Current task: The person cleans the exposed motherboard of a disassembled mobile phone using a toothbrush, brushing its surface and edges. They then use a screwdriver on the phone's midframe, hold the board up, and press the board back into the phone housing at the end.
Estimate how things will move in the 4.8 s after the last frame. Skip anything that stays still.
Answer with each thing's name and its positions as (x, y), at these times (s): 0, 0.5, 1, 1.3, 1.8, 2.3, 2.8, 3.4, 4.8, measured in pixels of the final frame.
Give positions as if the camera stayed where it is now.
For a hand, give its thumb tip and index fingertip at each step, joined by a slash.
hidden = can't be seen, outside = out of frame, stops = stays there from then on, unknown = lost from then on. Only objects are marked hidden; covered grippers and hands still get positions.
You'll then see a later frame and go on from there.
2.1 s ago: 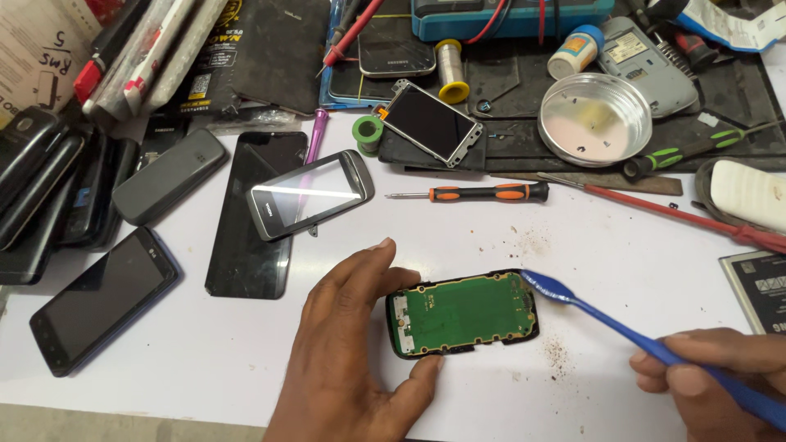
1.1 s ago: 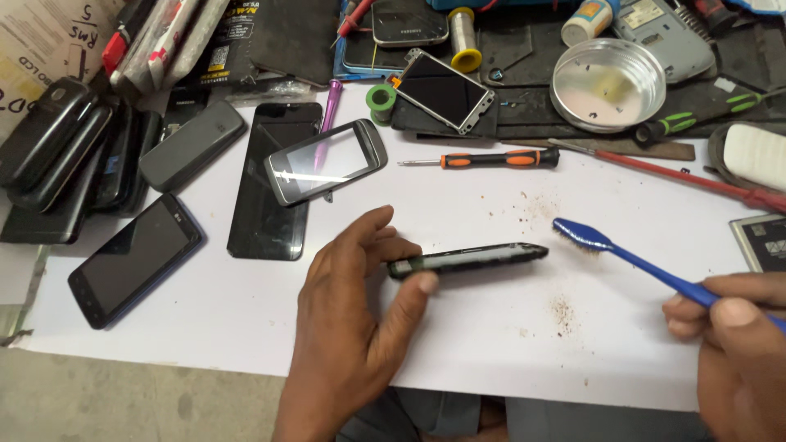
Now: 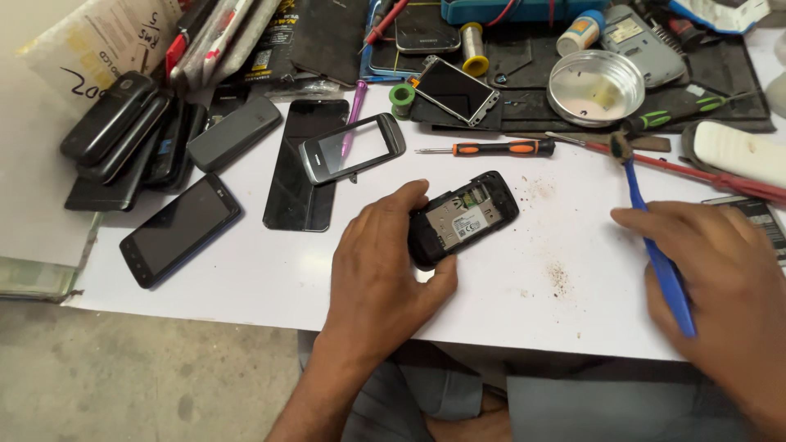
blue toothbrush: (652, 239) (617, 204) stops
green phone motherboard: hidden hidden (518, 139) (551, 141) (538, 169) (477, 122) (341, 71) (423, 112) (472, 177)
black phone midframe housing: (463, 219) (495, 234) (515, 144) (549, 144) (533, 172) (473, 127) (341, 71) (423, 114) (472, 179)
orange and black screwdriver: (489, 149) (489, 149) (489, 149) (489, 149) (489, 149) (489, 149) (489, 149) (582, 8) (639, 80)
left hand: (447, 257)/(421, 181) (477, 275)/(442, 171) (443, 81)/(469, 115) (463, 102)/(493, 136) (493, 148)/(530, 98) (438, 89)/(493, 84) (288, 39)/(373, 25) (372, 63)/(462, 73) (448, 120)/(508, 157)
right hand: (649, 255)/(620, 201) (551, 277)/(534, 183) (564, 96)/(495, 134) (602, 98)/(519, 126) (584, 136)/(524, 170) (590, 95)/(530, 143) (592, 101)/(590, 78) (607, 64)/(630, 47) (607, 75)/(594, 79)

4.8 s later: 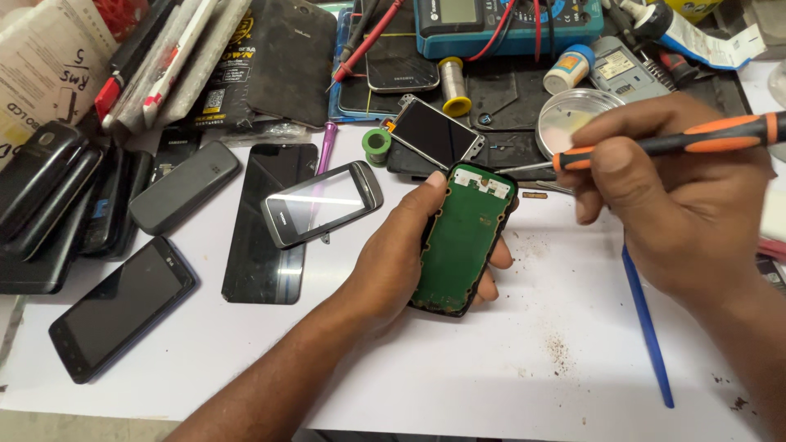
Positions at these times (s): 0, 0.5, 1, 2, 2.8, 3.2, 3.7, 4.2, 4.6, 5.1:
green phone motherboard: (462, 241) (477, 263) (459, 239) (471, 256) (460, 232) (434, 206) (426, 200) (424, 200) (417, 196) (399, 186)
black phone midframe housing: (462, 243) (477, 264) (459, 241) (471, 258) (460, 235) (435, 208) (426, 203) (425, 202) (418, 198) (400, 188)
orange and black screwdriver: (651, 145) (595, 139) (625, 132) (594, 140) (610, 131) (632, 193) (586, 253) (580, 272) (568, 301) (531, 327)
left hand: (433, 177)/(501, 215) (453, 186)/(518, 252) (430, 163)/(513, 220) (450, 173)/(527, 246) (432, 155)/(513, 216) (382, 132)/(483, 180) (354, 124)/(472, 169) (352, 124)/(470, 167) (346, 130)/(459, 157) (327, 125)/(434, 142)
right hand: (619, 145)/(599, 140) (606, 106)/(566, 159) (634, 103)/(578, 146) (603, 117)/(564, 151) (635, 116)/(580, 145) (635, 152)/(608, 173) (581, 242)/(560, 232) (547, 273)/(539, 248) (535, 297)/(523, 269) (516, 330)/(485, 305)

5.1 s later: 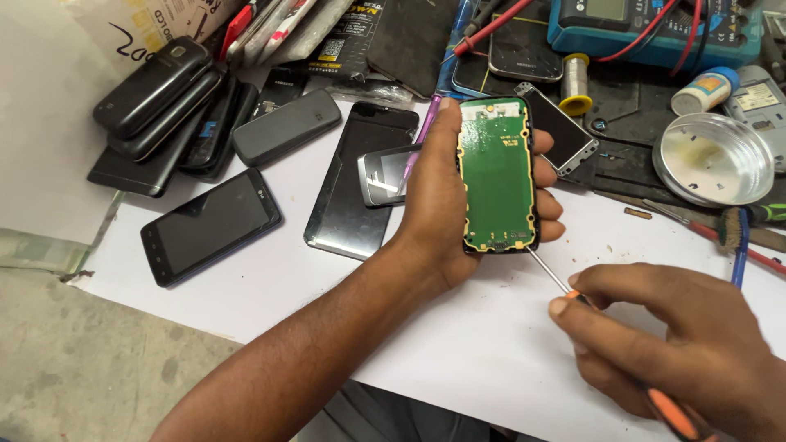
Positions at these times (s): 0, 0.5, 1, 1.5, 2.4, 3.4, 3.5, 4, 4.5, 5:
green phone motherboard: (497, 176) (491, 168) (514, 188) (515, 189) (488, 176) (494, 178) (488, 172) (501, 181) (551, 234) (557, 250)
black phone midframe housing: (497, 178) (491, 170) (512, 190) (513, 191) (488, 178) (493, 180) (487, 174) (501, 183) (545, 236) (535, 225)
orange and black screwdriver: (614, 347) (647, 330) (641, 319) (628, 332) (543, 341) (620, 347) (580, 330) (683, 359) (724, 224) (707, 208)
left hand: (442, 99)/(546, 139) (434, 85)/(539, 132) (473, 101)/(559, 166) (474, 104)/(558, 166) (431, 101)/(530, 142) (442, 103)/(541, 145) (435, 102)/(533, 139) (451, 98)/(551, 151) (539, 149)/(597, 232) (552, 161)/(598, 236)
right hand: (584, 347)/(566, 314) (577, 306)/(554, 267) (582, 315)/(567, 280) (564, 322)/(545, 287) (536, 335)/(520, 309) (568, 319)/(546, 277) (557, 324)/(535, 277) (583, 304)/(560, 262) (686, 215)/(644, 196) (637, 221)/(621, 214)

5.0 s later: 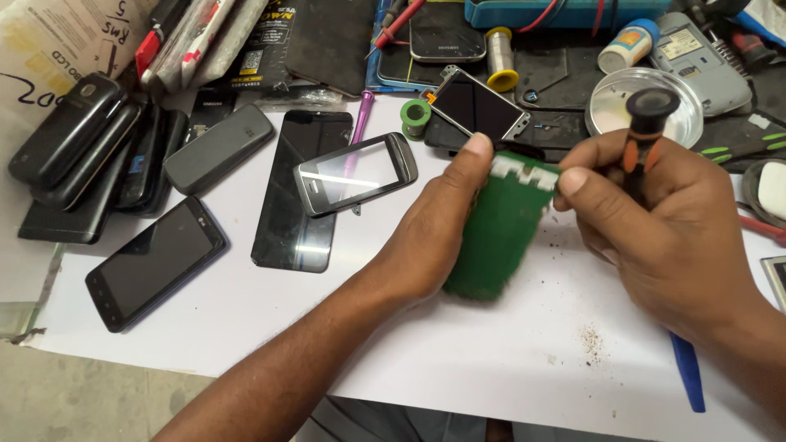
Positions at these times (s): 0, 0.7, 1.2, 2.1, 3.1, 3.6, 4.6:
green phone motherboard: (501, 226) (515, 324) (514, 326) (511, 331) (511, 331) (511, 331) (496, 313)
black phone midframe housing: (477, 204) (462, 191) (362, 131) (307, 118) (404, 170) (445, 191) (420, 214)
orange and black screwdriver: (639, 160) (562, 234) (552, 233) (428, 232) (646, 89) (597, 203) (618, 149)
left hand: (475, 138)/(544, 204) (431, 115)/(510, 166) (298, 57)/(402, 78) (236, 71)/(331, 65) (425, 85)/(426, 142) (473, 217)/(424, 169) (524, 317)/(460, 245)
right hand: (576, 184)/(562, 179) (514, 261)/(534, 218) (527, 257)/(513, 224) (444, 240)/(435, 224) (617, 94)/(635, 88) (561, 220)/(553, 200) (587, 154)/(591, 136)

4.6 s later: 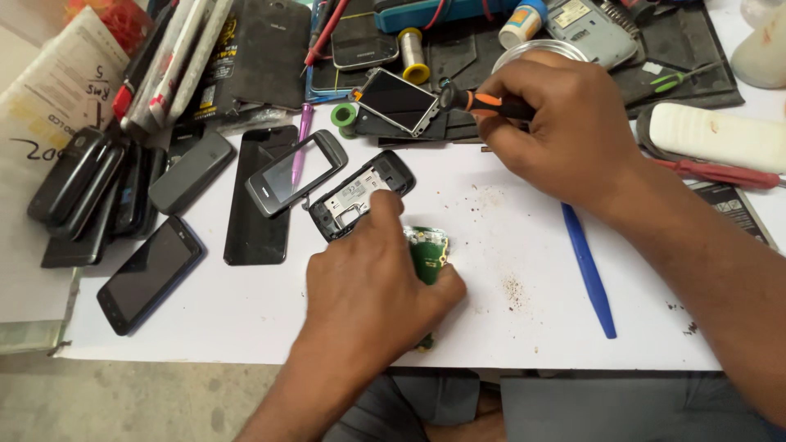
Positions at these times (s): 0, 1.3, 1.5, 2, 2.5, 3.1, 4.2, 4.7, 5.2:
blue toothbrush: (577, 233) (577, 233) (577, 233) (577, 233) (577, 233) (602, 237) (528, 321) (540, 319) (505, 306)
green phone motherboard: (427, 268) (414, 269) (381, 240) (405, 274) (405, 277) (401, 278) (415, 272) stops
orange and black screwdriver: (510, 108) (580, 52) (573, 58) (576, 56) (559, 69) stops
left hand: (454, 268)/(392, 214) (397, 313)/(372, 249) (373, 288)/(328, 228) (404, 323)/(358, 269) (402, 324)/(353, 253) (403, 315)/(360, 248) (436, 349)/(419, 288) (437, 345)/(421, 293) (435, 342)/(419, 287)
right hand: (490, 118)/(490, 101) (603, 67)/(598, 52) (602, 69)/(598, 54) (598, 74)/(606, 55) (603, 195)/(643, 165) (626, 258)/(643, 263) (583, 376)/(569, 333) (600, 382)/(585, 341) (560, 363)/(542, 317)

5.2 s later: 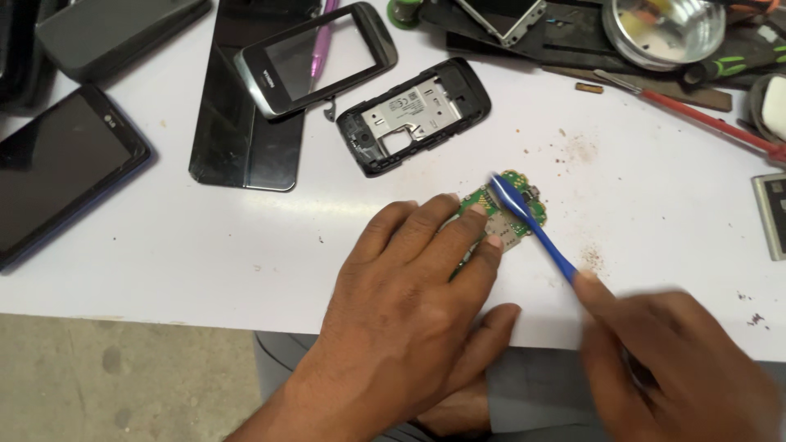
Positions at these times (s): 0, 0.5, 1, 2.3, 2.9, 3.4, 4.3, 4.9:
blue toothbrush: (572, 275) (571, 282) (580, 305) (594, 288) (586, 272) (585, 317) (543, 321) (554, 298)
left hand: (506, 312)/(490, 244) (527, 343)/(486, 242) (470, 300)/(481, 248) (453, 296)/(484, 240) (457, 296)/(485, 243) (466, 293)/(485, 238) (449, 303)/(460, 265) (453, 299)/(462, 270)
right hand: (592, 335)/(583, 287) (593, 345)/(586, 298) (591, 364)/(582, 313) (609, 338)/(599, 295) (612, 333)/(604, 290) (603, 369)/(597, 329) (576, 379)/(567, 335) (586, 357)/(577, 320)

